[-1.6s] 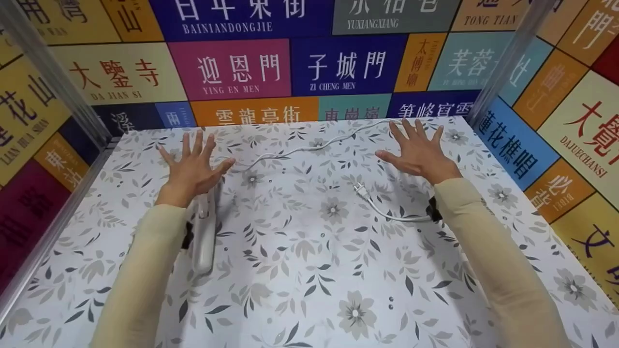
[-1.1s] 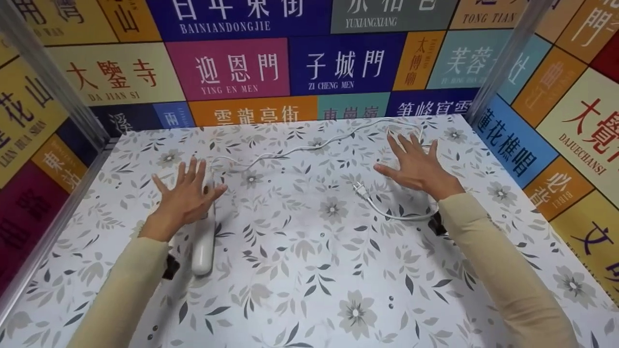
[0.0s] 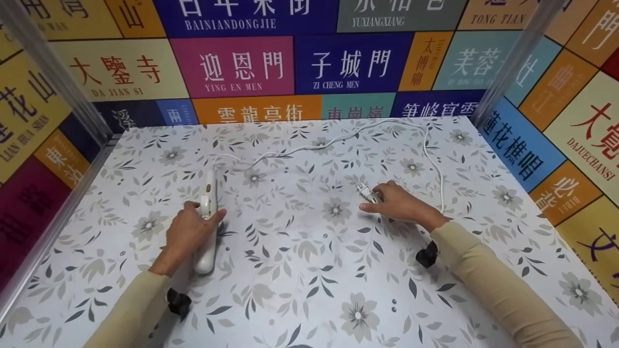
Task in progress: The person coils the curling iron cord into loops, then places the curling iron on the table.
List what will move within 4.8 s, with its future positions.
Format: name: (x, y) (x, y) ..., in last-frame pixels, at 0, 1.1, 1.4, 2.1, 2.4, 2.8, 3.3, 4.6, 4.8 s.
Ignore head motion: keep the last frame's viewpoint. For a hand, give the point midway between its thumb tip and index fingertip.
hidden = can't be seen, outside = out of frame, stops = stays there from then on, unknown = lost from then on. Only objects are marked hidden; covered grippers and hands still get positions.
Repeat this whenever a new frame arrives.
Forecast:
white curling iron with cord: (206, 218) (206, 218) (204, 213) (207, 192) (212, 184) (227, 178) (249, 173) (277, 173) (276, 171)
left hand: (217, 204) (215, 209) (214, 204) (216, 184) (223, 177) (240, 173) (260, 168) (286, 170) (287, 166)
right hand: (373, 193) (381, 201) (394, 210) (431, 220) (443, 224) (457, 233) (429, 206) (348, 169) (351, 176)

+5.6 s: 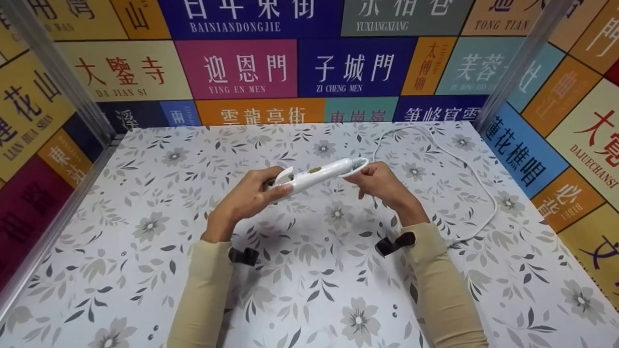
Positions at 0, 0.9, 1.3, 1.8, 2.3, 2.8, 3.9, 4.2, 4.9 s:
white curling iron with cord: (288, 186) (287, 188) (283, 181) (289, 187) (294, 200) (290, 197) (282, 181) (281, 184) (289, 193)
left hand: (297, 183) (292, 188) (285, 181) (292, 186) (299, 201) (296, 198) (287, 178) (287, 182) (291, 193)
right hand: (353, 178) (350, 170) (346, 189) (352, 192) (354, 182) (353, 175) (346, 198) (346, 197) (353, 187)

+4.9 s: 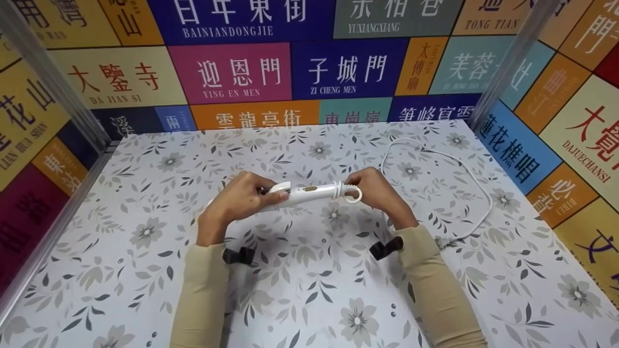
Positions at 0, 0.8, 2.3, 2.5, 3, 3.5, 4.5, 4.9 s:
white curling iron with cord: (285, 195) (288, 198) (274, 177) (274, 177) (279, 184) (286, 194) (289, 196) (284, 186)
left hand: (287, 195) (291, 199) (282, 172) (282, 174) (285, 183) (290, 193) (294, 195) (290, 184)
right hand: (349, 188) (344, 170) (331, 182) (332, 185) (341, 187) (349, 176) (342, 169) (343, 168)

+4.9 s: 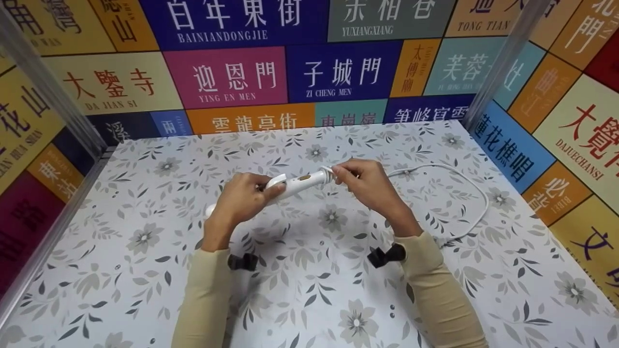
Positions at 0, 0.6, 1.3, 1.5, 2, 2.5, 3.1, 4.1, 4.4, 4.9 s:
white curling iron with cord: (280, 189) (277, 180) (280, 186) (283, 191) (288, 196) (292, 200) (292, 205) (287, 194) (282, 185) (277, 177)
left hand: (286, 187) (285, 176) (288, 182) (290, 188) (295, 195) (298, 198) (296, 204) (294, 190) (288, 180) (285, 171)
right hand: (339, 170) (335, 177) (346, 193) (351, 190) (355, 183) (357, 187) (350, 179) (342, 169) (337, 171) (333, 177)

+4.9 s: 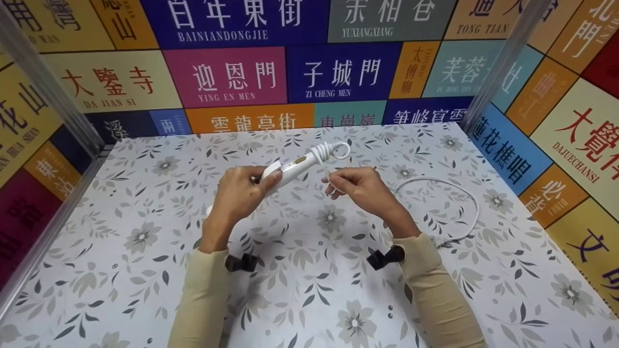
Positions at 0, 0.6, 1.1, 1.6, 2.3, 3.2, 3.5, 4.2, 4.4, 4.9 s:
white curling iron with cord: (277, 177) (280, 180) (287, 191) (292, 204) (290, 202) (275, 178) (273, 174) (276, 175) (277, 177) (282, 189)
left hand: (284, 171) (287, 176) (294, 190) (298, 202) (296, 200) (281, 175) (278, 173) (284, 172) (285, 171) (290, 186)
right hand: (332, 177) (336, 188) (344, 184) (344, 175) (342, 171) (336, 172) (330, 178) (336, 187) (338, 187) (343, 188)

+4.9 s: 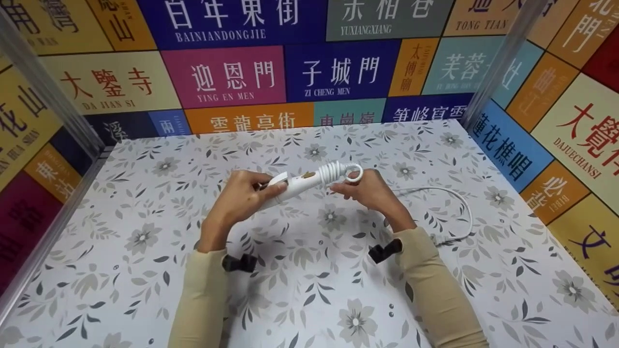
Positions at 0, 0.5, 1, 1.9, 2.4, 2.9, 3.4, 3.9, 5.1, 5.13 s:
white curling iron with cord: (281, 189) (292, 204) (294, 203) (285, 188) (283, 182) (280, 175) (281, 176) (285, 184) (297, 211) (298, 211)
left hand: (289, 186) (297, 203) (299, 202) (289, 187) (288, 178) (287, 172) (290, 172) (292, 182) (303, 209) (304, 209)
right hand: (343, 187) (347, 174) (346, 169) (341, 170) (337, 175) (334, 178) (338, 186) stops

